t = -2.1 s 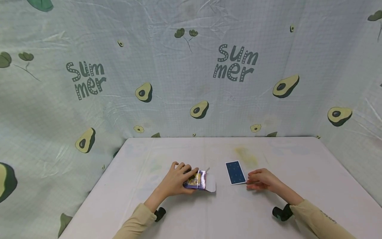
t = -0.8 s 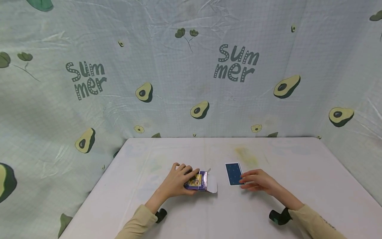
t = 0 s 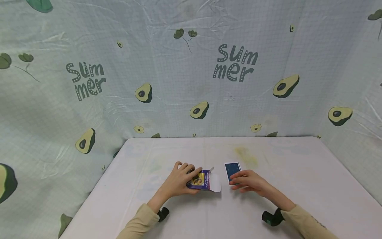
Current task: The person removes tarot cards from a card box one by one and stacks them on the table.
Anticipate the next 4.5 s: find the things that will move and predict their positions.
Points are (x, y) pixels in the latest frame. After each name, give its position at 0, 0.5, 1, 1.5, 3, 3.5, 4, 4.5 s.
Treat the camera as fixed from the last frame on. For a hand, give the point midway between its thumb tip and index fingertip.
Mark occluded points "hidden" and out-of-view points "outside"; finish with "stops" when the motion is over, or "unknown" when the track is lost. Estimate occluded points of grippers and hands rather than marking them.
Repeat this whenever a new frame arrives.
right hand: (229, 179) (224, 178) (220, 180) (218, 179) (214, 179) stops

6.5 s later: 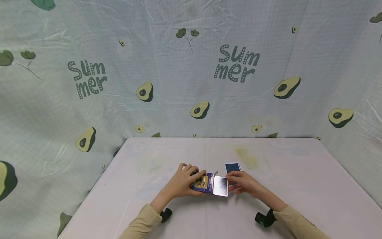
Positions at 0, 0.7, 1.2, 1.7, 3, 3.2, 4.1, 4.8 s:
blue-backed tarot card: (220, 186) (224, 187) (226, 187) (230, 186) (236, 173) (236, 172) (239, 170) (238, 174)
right hand: (222, 178) (229, 179) (235, 180) (240, 181) (246, 175) (246, 174) (246, 177) (243, 181)

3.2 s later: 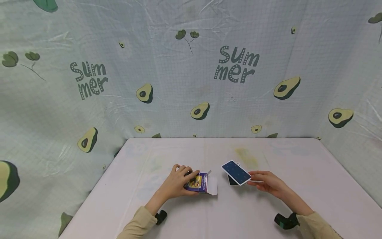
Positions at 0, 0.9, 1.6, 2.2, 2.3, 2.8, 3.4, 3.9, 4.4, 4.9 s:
right hand: (246, 174) (246, 177) (243, 182) (244, 182) (244, 182) (247, 179) (249, 177) (248, 176) (247, 176) (245, 174)

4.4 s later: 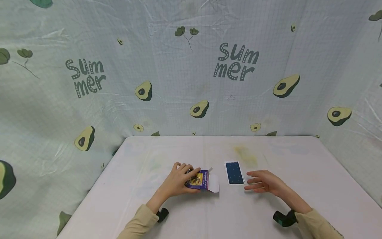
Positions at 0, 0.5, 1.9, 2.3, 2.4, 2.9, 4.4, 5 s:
purple tarot card box: (198, 179) (198, 180) (201, 178) (201, 178) (201, 178) (202, 179) stops
right hand: (245, 174) (243, 171) (224, 175) (222, 174) (222, 174) (219, 176) (215, 180) (216, 179)

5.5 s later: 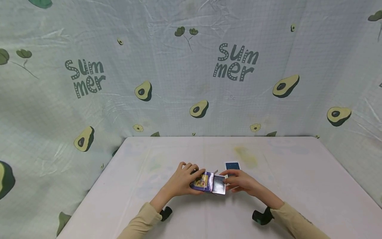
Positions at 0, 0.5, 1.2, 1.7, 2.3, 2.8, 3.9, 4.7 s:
blue-backed tarot card: (219, 185) (221, 185) (222, 186) (223, 186) (226, 182) (231, 175) (239, 167) (238, 169)
right hand: (219, 177) (223, 177) (227, 179) (231, 180) (237, 177) (240, 175) (246, 174) (244, 177)

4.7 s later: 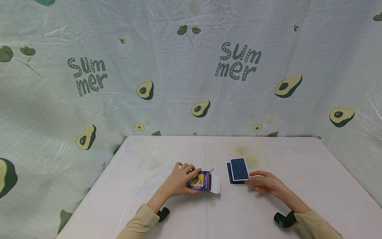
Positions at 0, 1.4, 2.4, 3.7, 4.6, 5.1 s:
left hand: (198, 181) (199, 181) (200, 181) (202, 181) (206, 181) (206, 182)
right hand: (245, 177) (245, 178) (247, 178) (227, 176) (220, 176) (218, 177)

